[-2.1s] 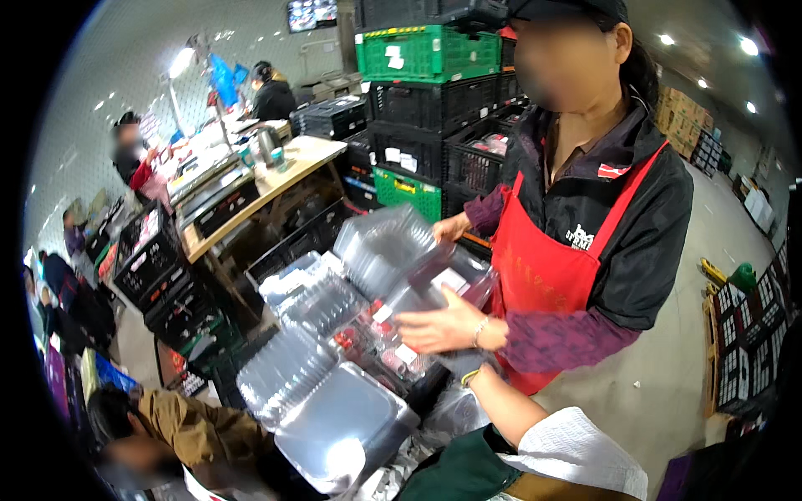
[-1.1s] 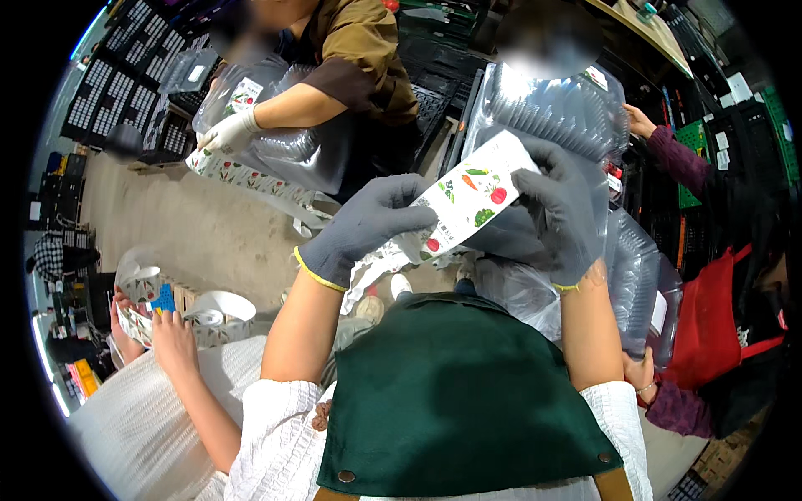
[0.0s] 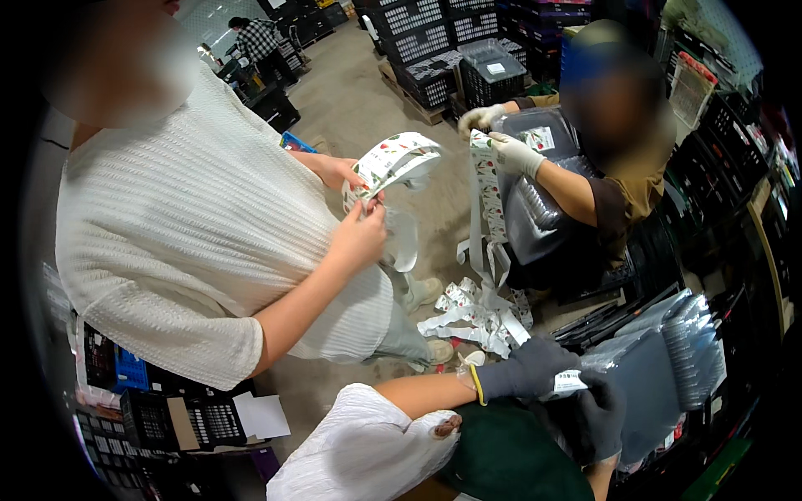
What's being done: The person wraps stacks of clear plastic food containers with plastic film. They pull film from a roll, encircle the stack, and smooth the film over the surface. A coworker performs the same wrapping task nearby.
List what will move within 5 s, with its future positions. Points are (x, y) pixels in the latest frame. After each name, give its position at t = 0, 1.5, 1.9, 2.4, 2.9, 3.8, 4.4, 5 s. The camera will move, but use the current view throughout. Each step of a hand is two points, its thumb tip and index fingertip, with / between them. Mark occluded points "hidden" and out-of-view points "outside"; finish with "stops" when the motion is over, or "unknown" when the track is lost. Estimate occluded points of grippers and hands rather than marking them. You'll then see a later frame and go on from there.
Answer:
white label backing strip: (564, 382) (506, 347) (549, 411) (592, 439) (588, 435) (565, 450) (606, 450) (590, 437)
clear plastic clamshell containers: (652, 369) (652, 369) (652, 369) (652, 369) (652, 369) (657, 380) (665, 380) (667, 377)
vegetable-print sticker label: hidden outside (657, 484) (688, 404) (694, 414) stops
vegetable-print sticker label: hidden hidden hidden hidden hidden hidden (608, 453) (626, 443)
left hand: (562, 384)/(572, 369) (507, 333)/(513, 331) (558, 389)/(573, 389) (598, 410)/(603, 411) (597, 411)/(601, 411) (570, 430)/(587, 434) (599, 438)/(626, 426) (604, 422)/(648, 415)
right hand: (583, 393)/(583, 378) outside (624, 500)/(637, 491) (647, 426)/(647, 411) (636, 475)/(641, 472) (641, 470)/(637, 463) (616, 452)/(632, 433) (628, 467)/(639, 458)

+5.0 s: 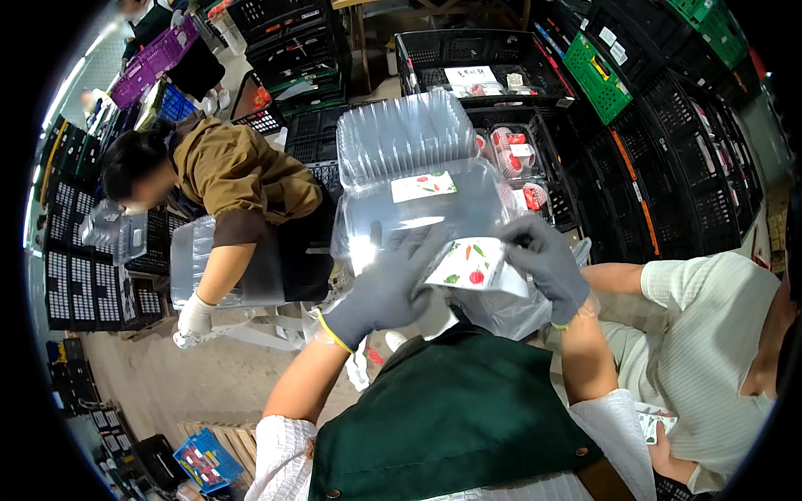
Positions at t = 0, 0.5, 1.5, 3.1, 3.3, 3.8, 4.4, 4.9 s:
white label backing strip: (439, 313) (430, 287) (401, 277) (453, 274) (443, 269) (438, 275) (438, 293) (426, 301)
vegetable-print sticker label: (466, 263) (454, 245) (430, 210) hidden hidden hidden hidden hidden
left hand: (429, 289)/(439, 231) (416, 275)/(434, 252) (382, 272)/(398, 253) (427, 249)/(428, 217) (420, 269)/(435, 240) (402, 276)/(414, 245) (411, 289)/(424, 271) (399, 304)/(409, 286)
right hand: (503, 259)/(497, 242) (448, 292)/(435, 257) (451, 262)/(444, 247) (471, 265)/(461, 238) (461, 268)/(453, 242) (484, 279)/(481, 266) (453, 232)/(442, 225) (522, 242)/(517, 229)

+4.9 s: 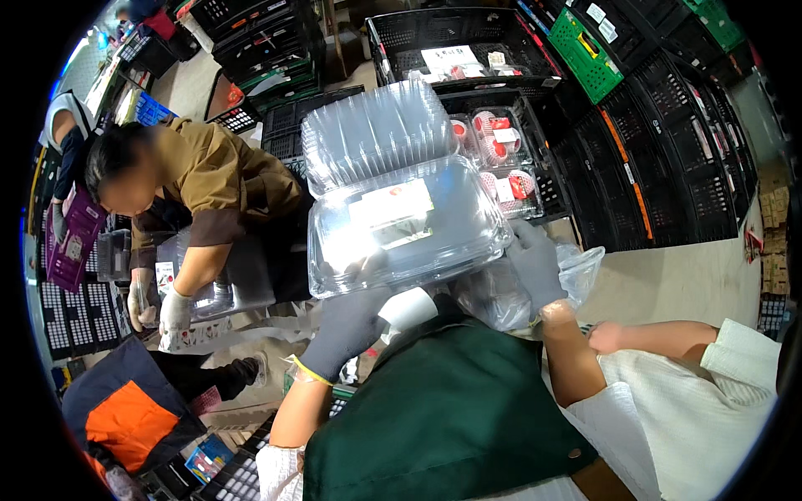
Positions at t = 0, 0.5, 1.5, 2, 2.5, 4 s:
white label backing strip: (409, 309) (419, 333) (421, 301) (410, 268) (399, 271) (443, 288)
clear plastic clamshell containers: (395, 188) (394, 184) (383, 174) (376, 169) (379, 181) (392, 192)
left hand: (380, 313)/(389, 294) (414, 334)/(415, 309) (422, 299)/(422, 286) (412, 283)/(391, 228) (399, 287)/(394, 259) (419, 302)/(406, 271)
right hand: (509, 239)/(503, 226) (516, 214)/(493, 209) (442, 270)/(441, 239) (432, 251)/(406, 224) (431, 247)/(412, 238) (492, 227)/(487, 202)

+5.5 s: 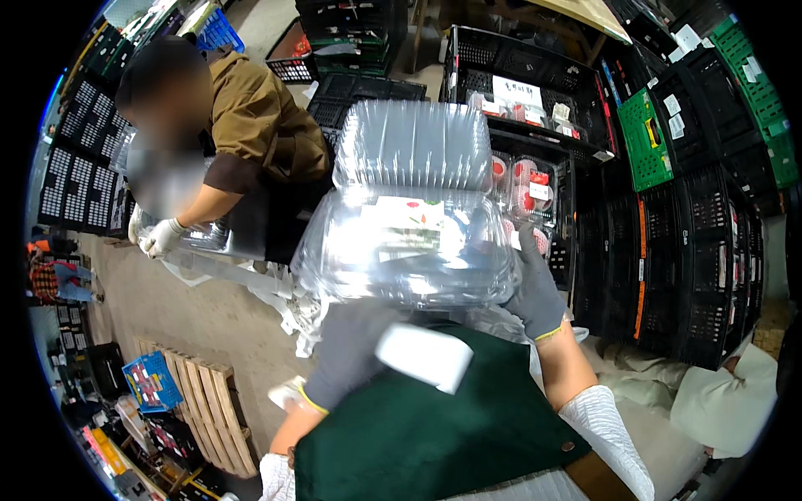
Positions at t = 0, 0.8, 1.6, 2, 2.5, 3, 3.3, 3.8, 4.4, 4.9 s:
white label backing strip: (424, 356) (398, 330) (349, 399) (317, 403) (344, 396) (324, 386) (324, 386) (324, 386) (324, 386) hidden
strip of vegetable-print labels: hidden hidden (401, 296) (401, 296) (401, 296) (386, 281) (370, 305) (342, 348) (399, 381) (346, 345)
clear plastic clamshell containers: (411, 204) (641, 133) (551, 221) (538, 234) hidden hidden hidden (536, 228) stops
vegetable-print sticker label: (411, 210) (594, 170) hidden hidden hidden hidden hidden hidden hidden hidden
vegetable-print sticker label: hidden hidden hidden hidden hidden hidden hidden (292, 390) (394, 429) (330, 357)
left hand: (391, 343)/(398, 321) (379, 334)/(389, 301) (277, 391)/(287, 401) (258, 389)/(254, 378) (284, 385)/(277, 384) (337, 387)/(326, 384) (342, 379)/(321, 369) (312, 405)/(316, 383) (385, 391)/(391, 374) (353, 333)/(359, 322)
right hand: (515, 232)/(480, 236) (632, 241)/(644, 206) (519, 266)/(522, 262) (525, 286)/(531, 281) (380, 321)/(384, 319) (364, 274)/(369, 273) (352, 313)/(350, 316) (347, 367)/(344, 378) (434, 376)/(389, 358) (396, 341)/(381, 328)

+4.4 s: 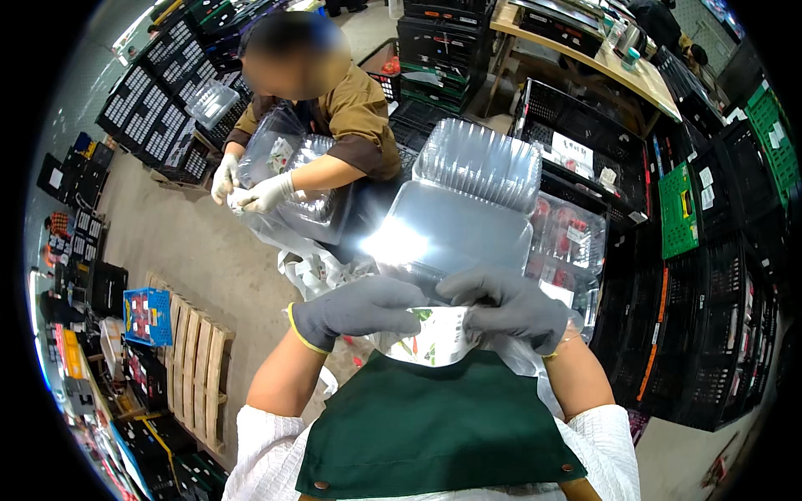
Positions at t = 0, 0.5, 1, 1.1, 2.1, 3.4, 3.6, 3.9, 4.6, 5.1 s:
strip of vegetable-print labels: (429, 336) (388, 297) (391, 291) (402, 297) (414, 303) (423, 302) (431, 286) (443, 285) (453, 291) (461, 287)
clear plastic clamshell containers: (466, 203) (466, 203) (466, 203) (466, 203) (466, 203) (474, 205) (471, 199) (470, 194) (480, 214) (469, 201)
vegetable-print sticker label: (432, 334) (389, 259) (451, 219) (451, 221) (470, 198) stops
vegetable-print sticker label: hidden hidden hidden hidden hidden (499, 253) (485, 245) (462, 231) (468, 239) hidden
left hand: (418, 331)/(426, 322) (402, 281)/(407, 278) (385, 287)/(385, 279) (396, 288)/(395, 283) (416, 292)/(441, 273) (404, 257)/(410, 248) (425, 280)/(430, 269) (432, 277)/(446, 262) (445, 275)/(452, 268) (441, 270)/(451, 260)
right hand: (468, 323)/(435, 295) (441, 290)/(432, 275) (452, 237)/(450, 222) (450, 242)/(446, 223) (474, 308)/(473, 296) (507, 258)/(508, 256) (484, 247)/(484, 244) (481, 251)/(478, 247) (541, 303)/(541, 299) (487, 262)/(486, 238)

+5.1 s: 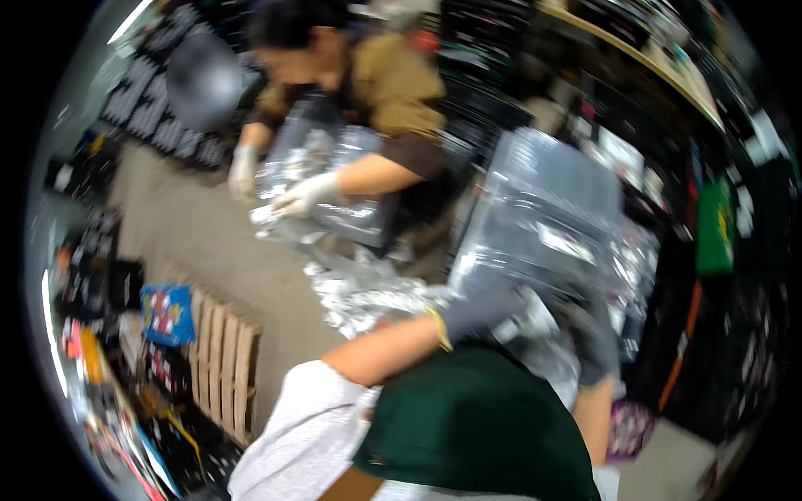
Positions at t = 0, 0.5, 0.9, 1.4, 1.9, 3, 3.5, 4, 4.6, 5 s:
strip of vegetable-print labels: (529, 318) (499, 317) (497, 306) (505, 320) (505, 339) (502, 332) (496, 331) (489, 330) (475, 327) (505, 332)
vegetable-print sticker label: hidden (509, 314) (543, 271) (536, 274) hidden hidden hidden hidden hidden hidden
left hand: (516, 309)/(526, 296) (511, 288)/(509, 280) (497, 303)/(498, 288) (502, 312)/(495, 308) (510, 322)/(529, 310) (499, 326)/(510, 311) (498, 325)/(488, 318) (504, 300)/(511, 291) (489, 304)/(480, 305) (507, 328)/(512, 315)
right hand: (571, 314)/(568, 281) (530, 315)/(533, 312) (561, 284)/(560, 278) (592, 327)/(595, 322) (575, 322)/(566, 296) (557, 288)/(558, 277) (587, 332)/(587, 323) (523, 327)/(515, 323) (555, 311)/(561, 294) (535, 315)/(543, 299)

